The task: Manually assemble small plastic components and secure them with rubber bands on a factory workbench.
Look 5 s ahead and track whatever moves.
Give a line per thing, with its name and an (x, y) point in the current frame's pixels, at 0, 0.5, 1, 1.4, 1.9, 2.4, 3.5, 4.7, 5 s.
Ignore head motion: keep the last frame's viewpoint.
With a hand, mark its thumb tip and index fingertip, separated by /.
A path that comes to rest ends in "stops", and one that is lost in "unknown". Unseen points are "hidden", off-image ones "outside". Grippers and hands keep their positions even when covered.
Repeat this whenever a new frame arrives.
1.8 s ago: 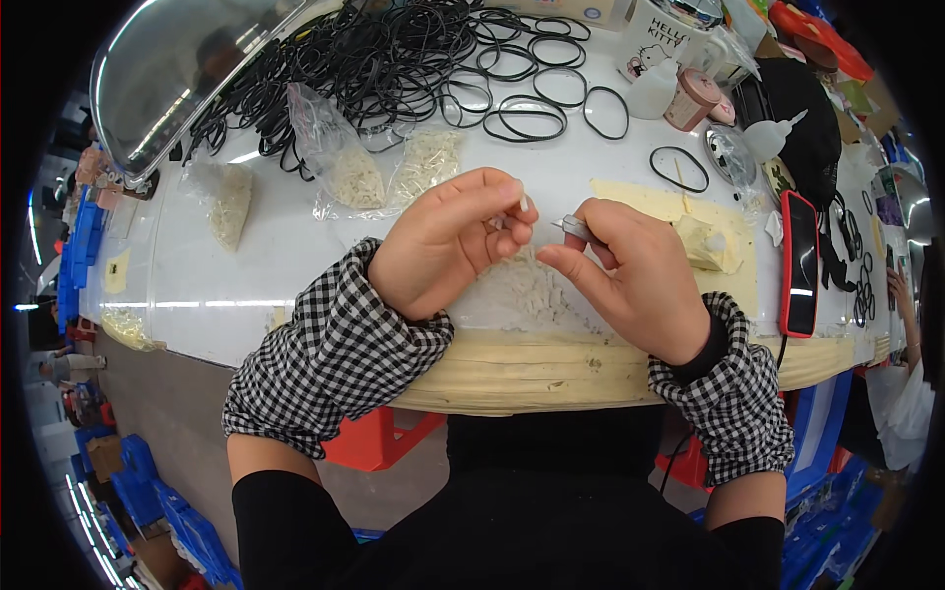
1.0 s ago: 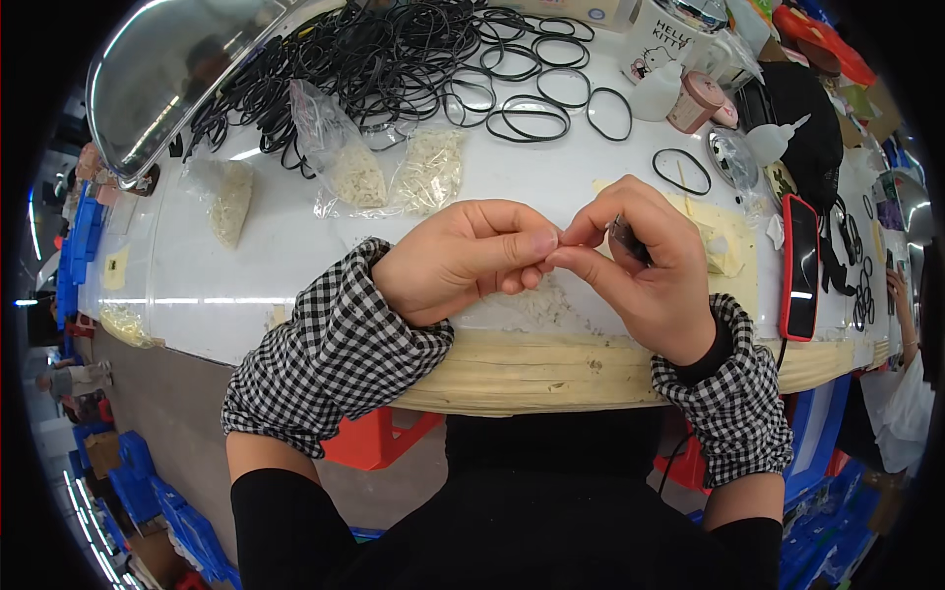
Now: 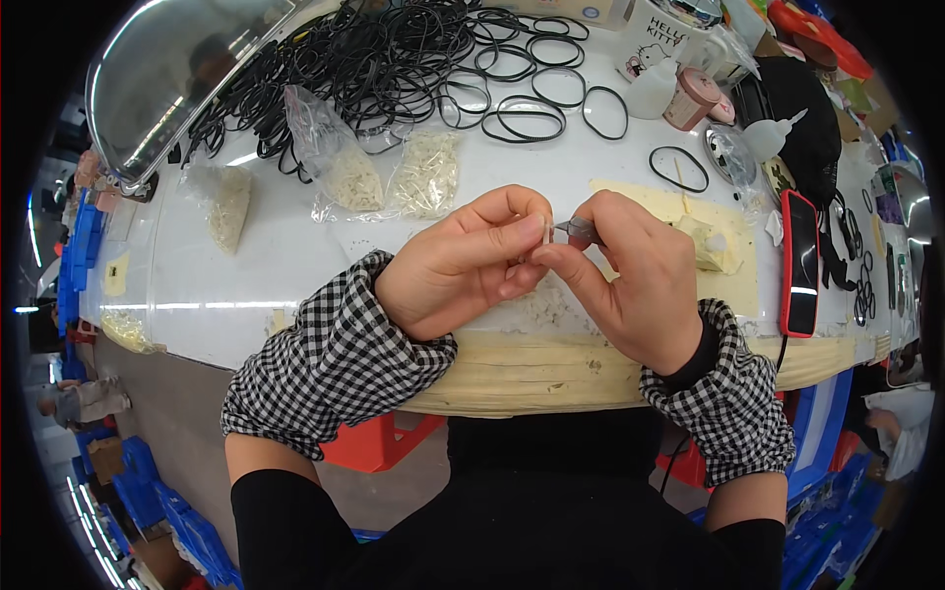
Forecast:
small gray trimming knife: (580, 232) (573, 232) (572, 236) (573, 233) (573, 234) (567, 273) (587, 212) (563, 262) (581, 236)
left hand: (530, 215)/(544, 231) (528, 216)/(539, 229) (530, 217)/(541, 229) (531, 216)/(541, 229) (530, 217)/(544, 232) (488, 181)/(501, 182) (531, 208)/(546, 232) (481, 176)/(500, 175) (525, 215)/(549, 233)
right hand: (538, 259)/(584, 239) (543, 251)/(594, 246) (545, 251)/(595, 247) (545, 250)/(596, 247) (545, 253)/(596, 250) (562, 302)/(576, 282) (551, 252)/(582, 226) (564, 285)/(579, 269) (569, 252)/(577, 232)

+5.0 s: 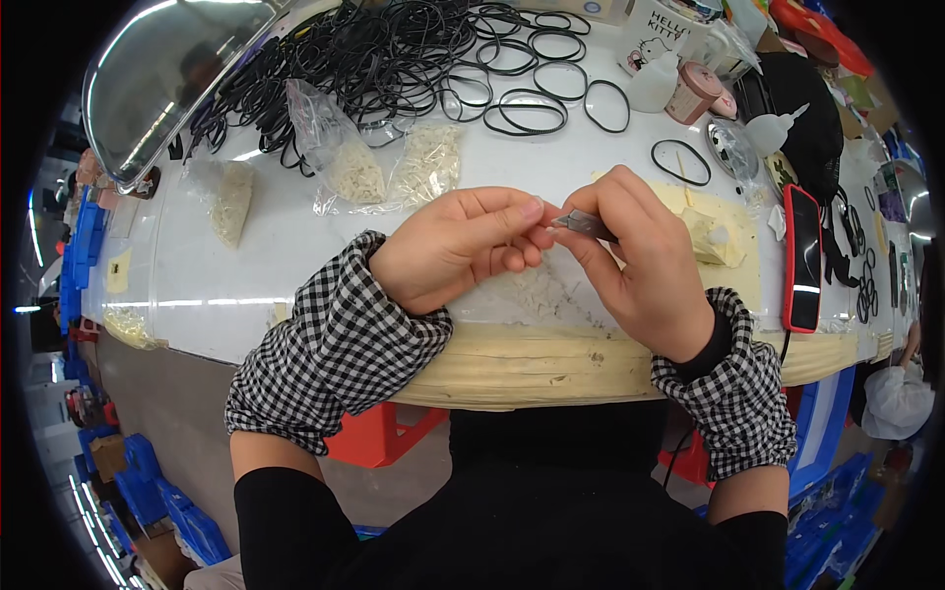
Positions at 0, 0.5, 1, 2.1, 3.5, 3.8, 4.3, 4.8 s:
small gray trimming knife: (583, 224) (598, 222) (587, 218) (594, 259) (590, 234) (576, 223) (573, 234) (572, 234)
small white plastic part: (542, 206) (551, 224) (546, 225) hidden hidden hidden hidden hidden
small white plastic part: hidden hidden hidden (514, 198) (550, 229) (542, 222) (547, 227) (548, 227)
left hand: (527, 204)/(551, 222) (532, 207)/(552, 216) (530, 200)/(544, 223) (500, 173)/(518, 182) (531, 204)/(548, 218) (523, 191)/(541, 220) (530, 196)/(545, 224) (530, 196)/(545, 223)
right hand: (571, 240)/(579, 220) (569, 238)/(580, 226) (552, 250)/(586, 238) (589, 282)/(600, 262) (558, 247)/(573, 233) (541, 252)/(588, 237) (544, 252)/(592, 245) (546, 252)/(594, 245)

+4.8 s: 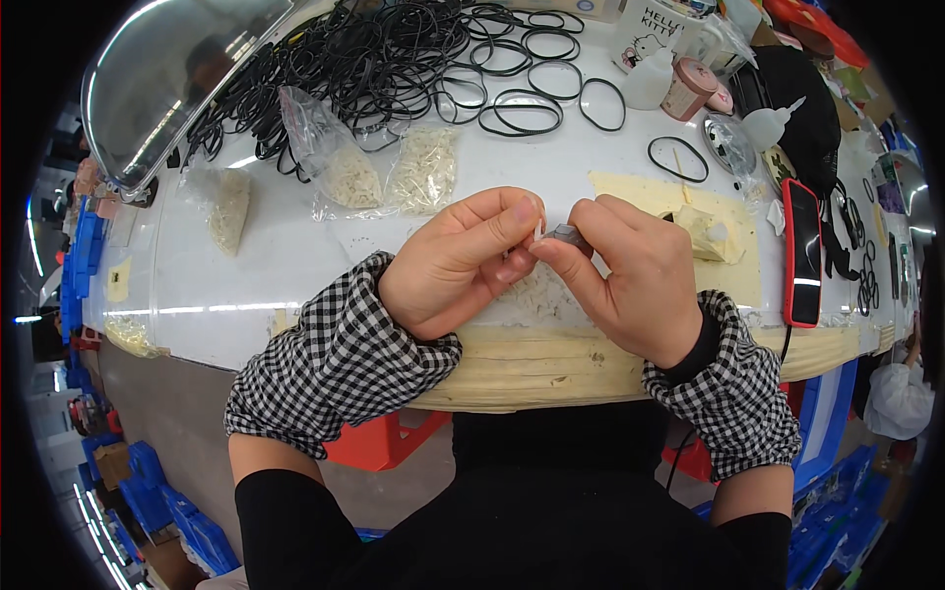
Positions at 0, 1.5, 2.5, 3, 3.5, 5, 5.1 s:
small gray trimming knife: (564, 235) (603, 221) (570, 230) (568, 228) (562, 237) (584, 210) (577, 219)
left hand: (519, 198)/(536, 224) (519, 193)/(531, 220) (521, 196)/(535, 221) (523, 197)/(532, 222) (454, 164)/(479, 166) (513, 188)/(530, 206) (511, 189)/(526, 210)
right hand: (537, 254)/(587, 246) (552, 239)/(570, 212) (544, 245)/(589, 238) (538, 245)/(589, 242) (562, 245)/(572, 233) (548, 243)/(573, 219) (541, 245)/(579, 227)

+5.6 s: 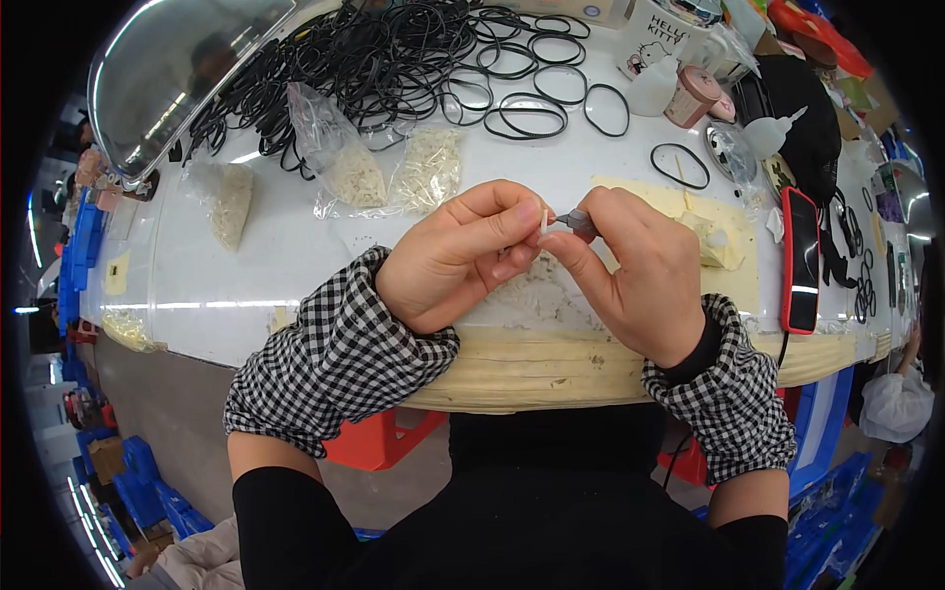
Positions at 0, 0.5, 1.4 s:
small gray trimming knife: (576, 223) (573, 230) (591, 256)
left hand: (520, 198)/(536, 215) (524, 207)/(540, 219) (487, 170)/(503, 185)
right hand: (544, 239)/(591, 235) (551, 244)/(596, 242) (581, 282)/(604, 263)

